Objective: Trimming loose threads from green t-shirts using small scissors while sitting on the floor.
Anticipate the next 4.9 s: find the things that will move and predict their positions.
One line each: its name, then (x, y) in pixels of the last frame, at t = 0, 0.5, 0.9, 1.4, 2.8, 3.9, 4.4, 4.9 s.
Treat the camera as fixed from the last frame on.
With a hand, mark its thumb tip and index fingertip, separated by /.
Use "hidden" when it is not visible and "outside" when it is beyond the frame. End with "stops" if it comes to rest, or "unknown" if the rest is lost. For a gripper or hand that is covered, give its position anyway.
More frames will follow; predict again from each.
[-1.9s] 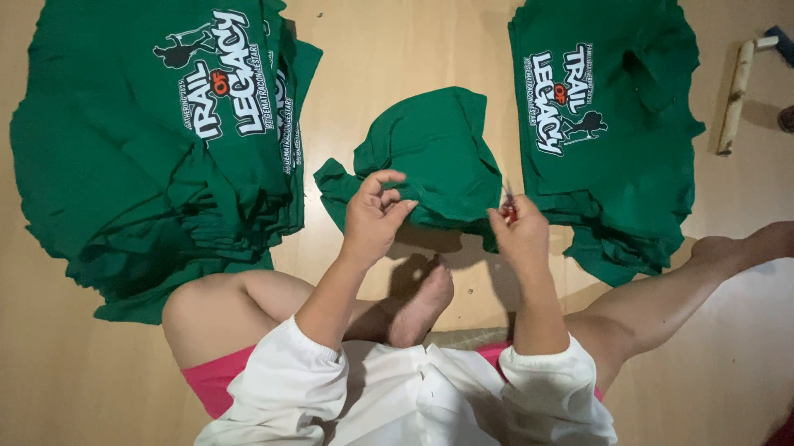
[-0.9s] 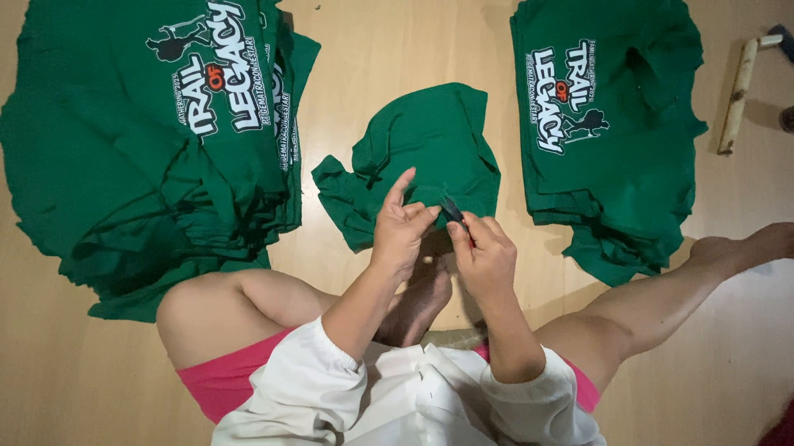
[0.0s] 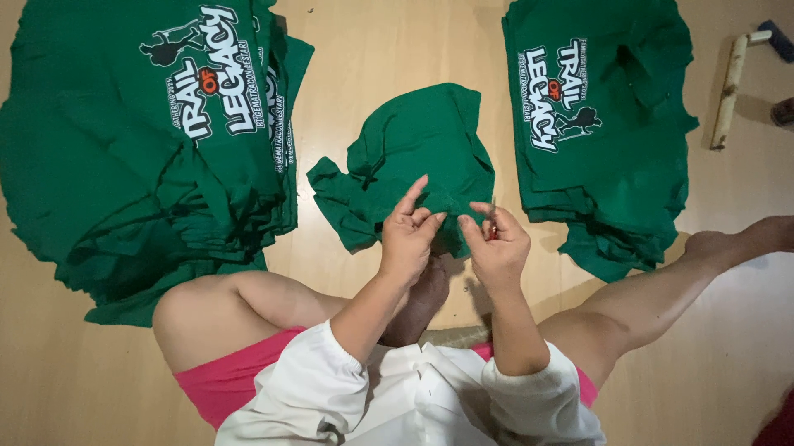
red-handled thread snips: (491, 223) (494, 206) (465, 223) (464, 225) (483, 229) (510, 222) (486, 236) (485, 238)
left hand: (442, 217)/(424, 181) (451, 223)/(432, 188) (452, 230)/(436, 197) (452, 235)/(440, 197) (458, 234)/(427, 204) (463, 231)/(432, 200) (461, 224)/(417, 193) (460, 231)/(417, 195)
right hand: (463, 219)/(472, 207) (476, 204)/(470, 214) (472, 222)/(471, 218) (474, 219)/(467, 221) (471, 222)/(472, 226) (494, 219)/(489, 226) (478, 238)/(483, 229) (477, 236)/(482, 231)

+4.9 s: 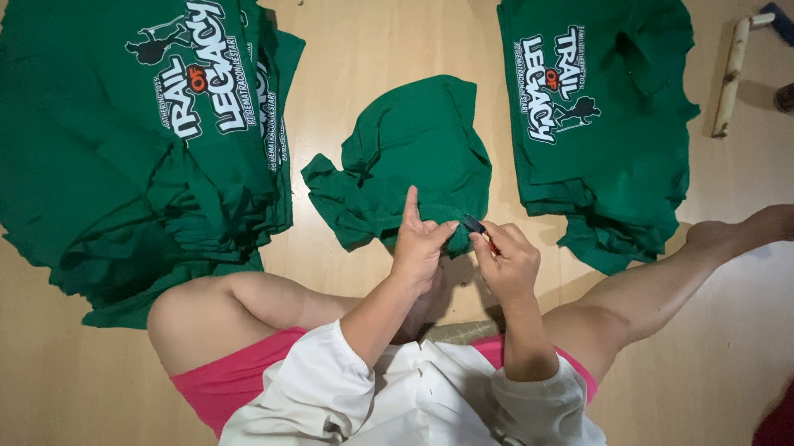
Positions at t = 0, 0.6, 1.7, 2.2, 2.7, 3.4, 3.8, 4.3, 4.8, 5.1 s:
red-handled thread snips: (481, 233) (483, 233) (477, 230) (482, 246) (479, 239) (489, 235) (491, 232) (501, 242) (519, 222) (498, 233)
left hand: (457, 226)/(413, 190) (456, 227)/(417, 192) (456, 227)/(419, 187) (452, 230)/(404, 186) (447, 228)/(395, 187) (447, 244)/(400, 192) (445, 242)/(396, 198) (452, 242)/(402, 199) (419, 217)/(363, 178) (364, 197)/(326, 170)
right hand: (473, 231)/(479, 226) (475, 232)/(480, 228) (473, 227)/(475, 228) (467, 234)/(466, 225) (468, 230)/(465, 225) (466, 228)/(480, 229) (475, 227)/(480, 233) (477, 227)/(485, 240) (496, 220)/(500, 223) (480, 242)/(491, 240)

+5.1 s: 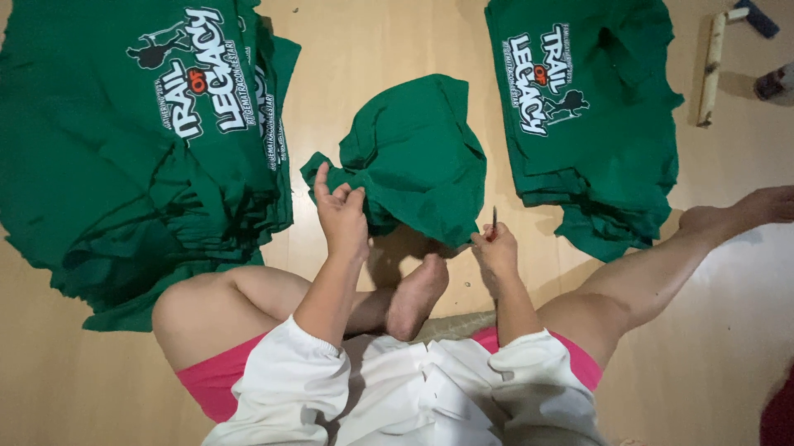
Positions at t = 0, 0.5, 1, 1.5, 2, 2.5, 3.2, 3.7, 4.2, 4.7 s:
crumpled green t-shirt: (407, 161) (404, 162) (404, 172) (394, 177) (393, 176) (393, 178) (389, 176) (385, 169) (390, 164) (389, 162)
red-handled thread snips: (494, 225) (457, 206) (490, 224) (488, 212) (466, 211) (460, 212) (474, 205) (496, 205) (486, 206) (492, 202)
left hand: (361, 191)/(323, 166) (396, 183)/(394, 177) (432, 227)/(418, 198) (433, 232)/(435, 209) (418, 213)/(425, 201) (435, 231)/(438, 219) (385, 186)/(387, 195) (395, 195)/(386, 201) (376, 181)/(380, 199) (384, 178)/(393, 191)
right hand: (477, 236)/(488, 233) (446, 207)/(452, 209) (451, 227)/(470, 235) (452, 213)/(472, 217) (438, 222)/(454, 219) (445, 221)/(445, 212) (453, 225)/(464, 213) (471, 211)/(483, 207) (462, 219)/(470, 209) (471, 210)/(478, 205)

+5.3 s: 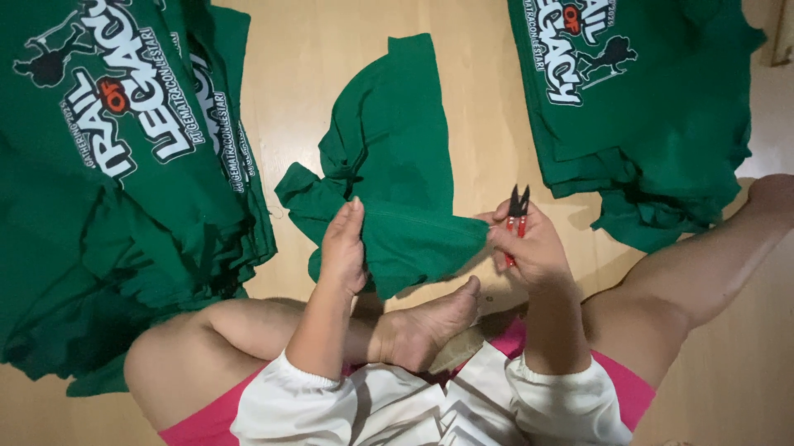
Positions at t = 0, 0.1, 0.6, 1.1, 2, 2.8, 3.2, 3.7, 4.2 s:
red-handled thread snips: (516, 217) (512, 219) (525, 213) (498, 279) (433, 188) (445, 118) (430, 165) (464, 155) (471, 155)
left hand: (358, 200)/(369, 204) (354, 199)/(366, 204) (358, 197)/(364, 207) (372, 211)/(371, 201) (385, 207)/(383, 196) (352, 156)/(344, 159) (348, 188)/(341, 178) (333, 176)/(332, 173) (342, 186)/(341, 180)
right hand: (482, 232)/(498, 219) (475, 247)/(496, 226) (495, 217)/(511, 214) (474, 302)/(487, 298) (405, 202)/(412, 196) (428, 122)/(426, 123) (400, 166)/(408, 168) (438, 153)/(442, 152) (445, 152)/(447, 153)

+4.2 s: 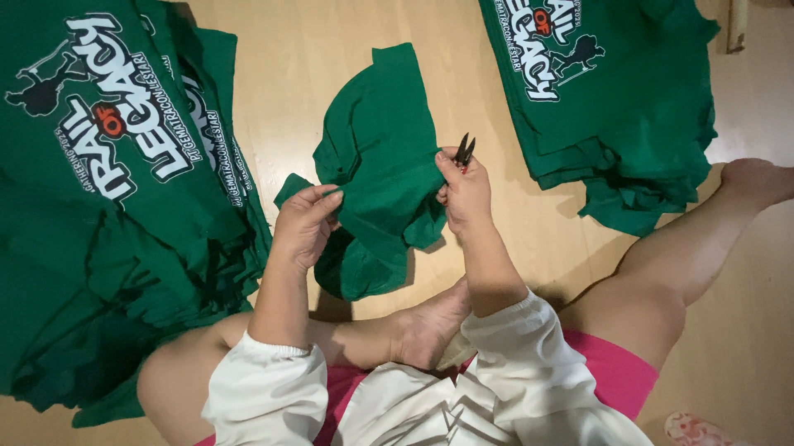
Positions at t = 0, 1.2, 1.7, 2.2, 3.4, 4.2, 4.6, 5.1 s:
red-handled thread snips: (463, 154) (464, 155) (452, 158) (417, 193) (426, 180) (436, 175) (426, 192) (407, 198)
left hand: (342, 193)/(340, 187) (330, 183)/(332, 182) (313, 180)/(317, 181) (376, 202)/(374, 200) (365, 212)/(357, 184) (374, 207)/(380, 204) (367, 202)/(375, 198) (366, 199)/(373, 195)
right hand: (438, 153)/(439, 154) (438, 156)/(440, 157) (429, 158)/(425, 163) (386, 205)/(389, 198) (405, 193)/(403, 187) (407, 192)/(407, 177) (400, 205)/(398, 193) (386, 206)/(382, 196)

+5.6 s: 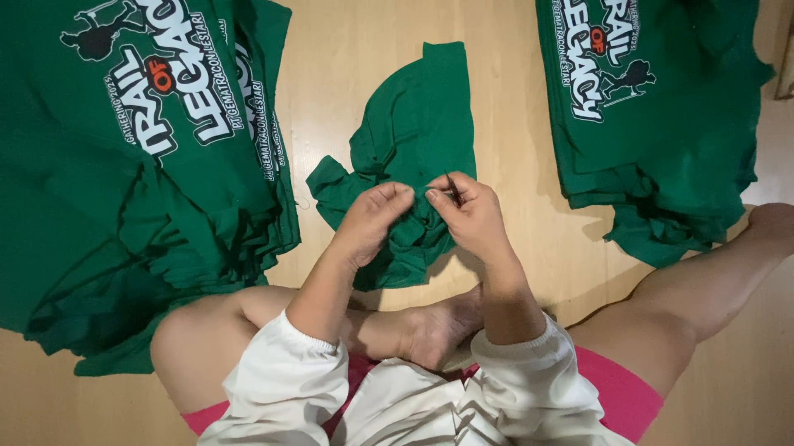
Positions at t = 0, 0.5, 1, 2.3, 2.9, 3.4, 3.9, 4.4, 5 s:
red-handled thread snips: (455, 191) (457, 188) (455, 189) (463, 180) (468, 177) (466, 175) (458, 211) (438, 205) (453, 203)
left hand: (409, 191)/(411, 194) (412, 197)/(419, 196) (414, 199)/(416, 198) (417, 197)/(422, 199) (420, 207)/(423, 202) (419, 202)/(422, 196) (414, 193)/(415, 190) (419, 197)/(420, 194) (422, 203)/(425, 195)
right hand: (430, 192)/(428, 190) (430, 187)/(428, 185) (433, 193)/(432, 201) (442, 185)/(436, 187) (448, 181)/(443, 185) (451, 176)/(443, 181) (446, 209)/(444, 185) (437, 207)/(436, 213) (422, 205)/(433, 198)

